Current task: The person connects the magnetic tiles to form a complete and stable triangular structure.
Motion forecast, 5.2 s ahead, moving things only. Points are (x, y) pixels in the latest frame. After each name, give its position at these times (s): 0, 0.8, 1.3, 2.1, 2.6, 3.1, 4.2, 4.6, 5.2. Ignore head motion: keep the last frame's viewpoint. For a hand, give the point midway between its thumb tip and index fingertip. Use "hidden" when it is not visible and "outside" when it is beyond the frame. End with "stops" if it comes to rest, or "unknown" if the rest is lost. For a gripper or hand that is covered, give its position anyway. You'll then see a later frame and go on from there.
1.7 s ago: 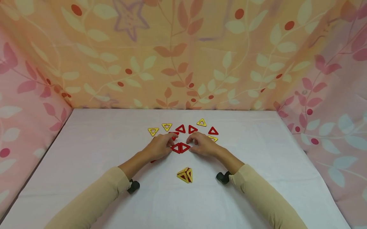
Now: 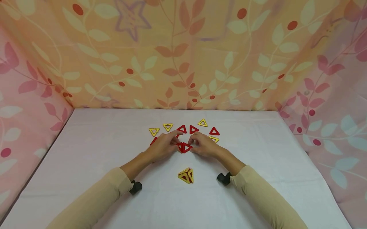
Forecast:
yellow triangular magnetic tile: (214, 139) (214, 139) (214, 140) (213, 140) (213, 140) (210, 141) (197, 142) (194, 142) (192, 142)

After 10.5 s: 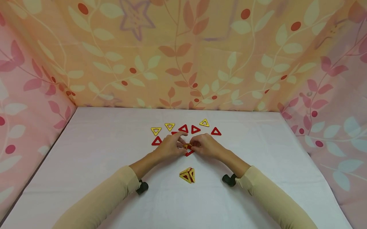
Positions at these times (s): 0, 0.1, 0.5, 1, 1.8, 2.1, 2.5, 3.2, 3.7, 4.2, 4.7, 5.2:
red triangular magnetic tile: (216, 132) (216, 132) (216, 132) (216, 132) (216, 132) (216, 132) (216, 132) (214, 134) (210, 138) (207, 141) (203, 144) (200, 147)
right hand: (190, 148) (189, 148) (189, 149) (190, 147) (191, 144) (201, 134) (213, 129) (212, 132) (209, 137) (206, 140) (201, 144) (198, 146)

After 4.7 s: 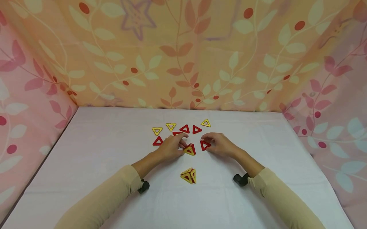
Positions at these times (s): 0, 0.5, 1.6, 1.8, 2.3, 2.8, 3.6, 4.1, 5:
red triangular magnetic tile: (205, 145) (201, 147) (198, 149) (198, 149) (198, 148) (197, 148) (194, 149) stops
right hand: (203, 144) (199, 147) (196, 148) (195, 148) (195, 148) (194, 146) (191, 147) stops

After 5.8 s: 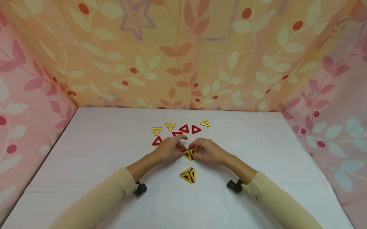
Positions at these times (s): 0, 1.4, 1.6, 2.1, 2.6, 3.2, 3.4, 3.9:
red triangular magnetic tile: (196, 129) (196, 129) (196, 129) (196, 129) (195, 130) (195, 134) (195, 136) (194, 139)
left hand: (185, 148) (177, 141) (173, 135) (173, 130) (176, 131) (176, 132) stops
right hand: (190, 153) (193, 151) (194, 145) (195, 134) (195, 132) (195, 136) (195, 138) (194, 141)

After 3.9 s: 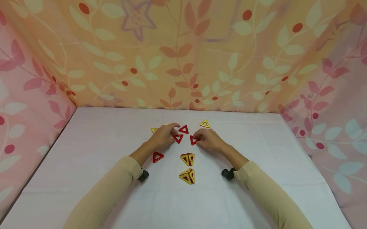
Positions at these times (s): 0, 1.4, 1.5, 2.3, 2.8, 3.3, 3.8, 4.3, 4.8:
left hand: (177, 134) (182, 137) (182, 137) (182, 137) (182, 137) (181, 137) (181, 137) (170, 138) (156, 149)
right hand: (194, 142) (189, 142) (189, 142) (189, 139) (187, 140) stops

